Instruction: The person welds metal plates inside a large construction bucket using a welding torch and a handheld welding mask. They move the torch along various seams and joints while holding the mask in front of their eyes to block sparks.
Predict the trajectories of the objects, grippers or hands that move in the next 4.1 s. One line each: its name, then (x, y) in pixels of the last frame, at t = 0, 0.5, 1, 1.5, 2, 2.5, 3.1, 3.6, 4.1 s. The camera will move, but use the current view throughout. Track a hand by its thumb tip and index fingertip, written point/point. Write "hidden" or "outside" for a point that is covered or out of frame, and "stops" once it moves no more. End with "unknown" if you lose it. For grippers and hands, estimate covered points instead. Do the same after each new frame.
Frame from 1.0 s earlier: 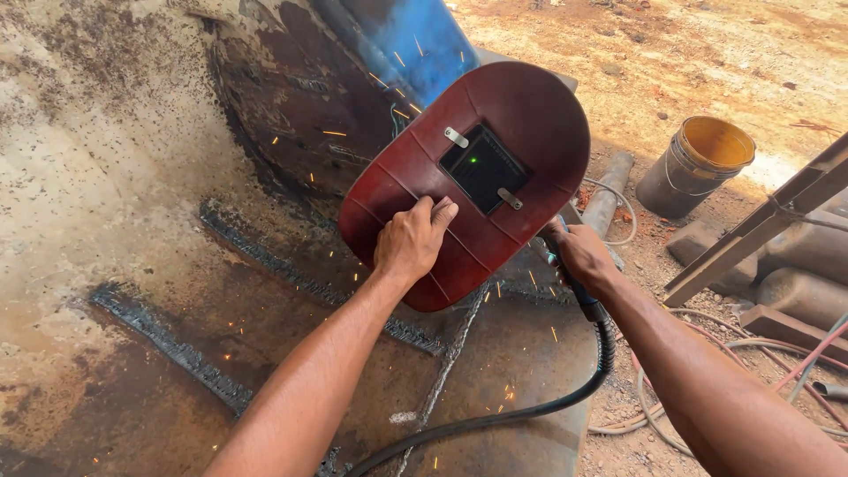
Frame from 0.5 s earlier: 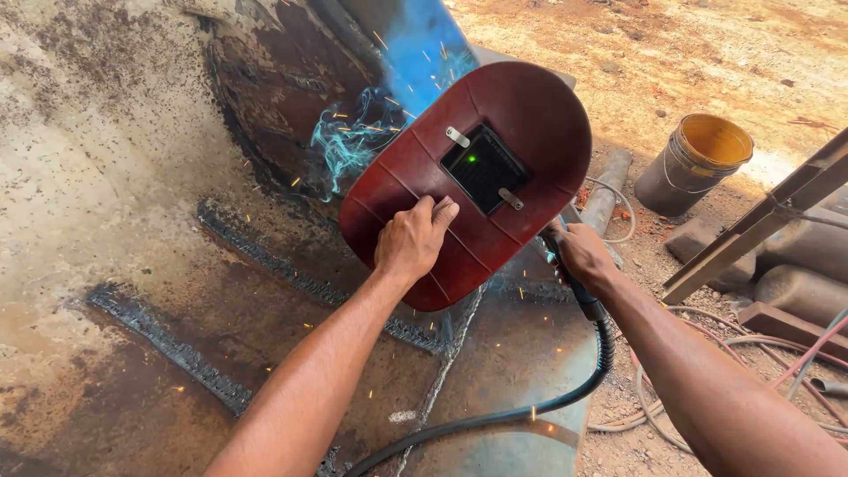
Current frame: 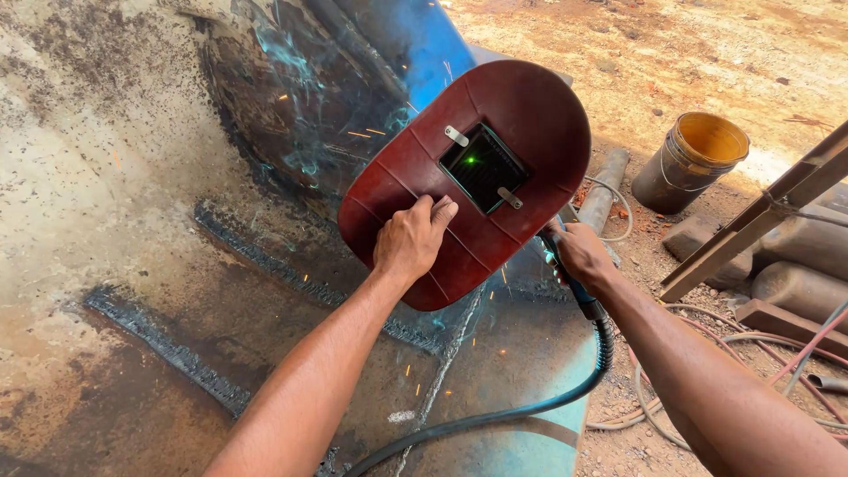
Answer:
red handheld welding mask: (465, 183) (465, 183) (464, 184) (468, 186) (469, 187) (468, 189) (470, 188) (329, 133) (351, 136)
welding torch with black hose: (568, 265) (569, 265) (570, 266) (570, 266) (573, 267) (574, 267) (577, 268) (593, 246) (590, 245)
left hand: (454, 204)/(437, 220) (456, 204)/(438, 218) (455, 205)/(436, 222) (456, 208)/(439, 222) (457, 209)/(441, 225) (458, 211)/(439, 227) (458, 206)/(440, 222) (342, 151)/(342, 170) (364, 157)/(365, 184)
right hand: (548, 212)/(552, 250) (549, 214)/(553, 251) (549, 215)/(557, 255) (553, 216)/(557, 254) (554, 216)/(555, 253) (557, 219)/(558, 254) (554, 218)/(562, 259) (583, 232)/(579, 236) (585, 235)/(578, 225)

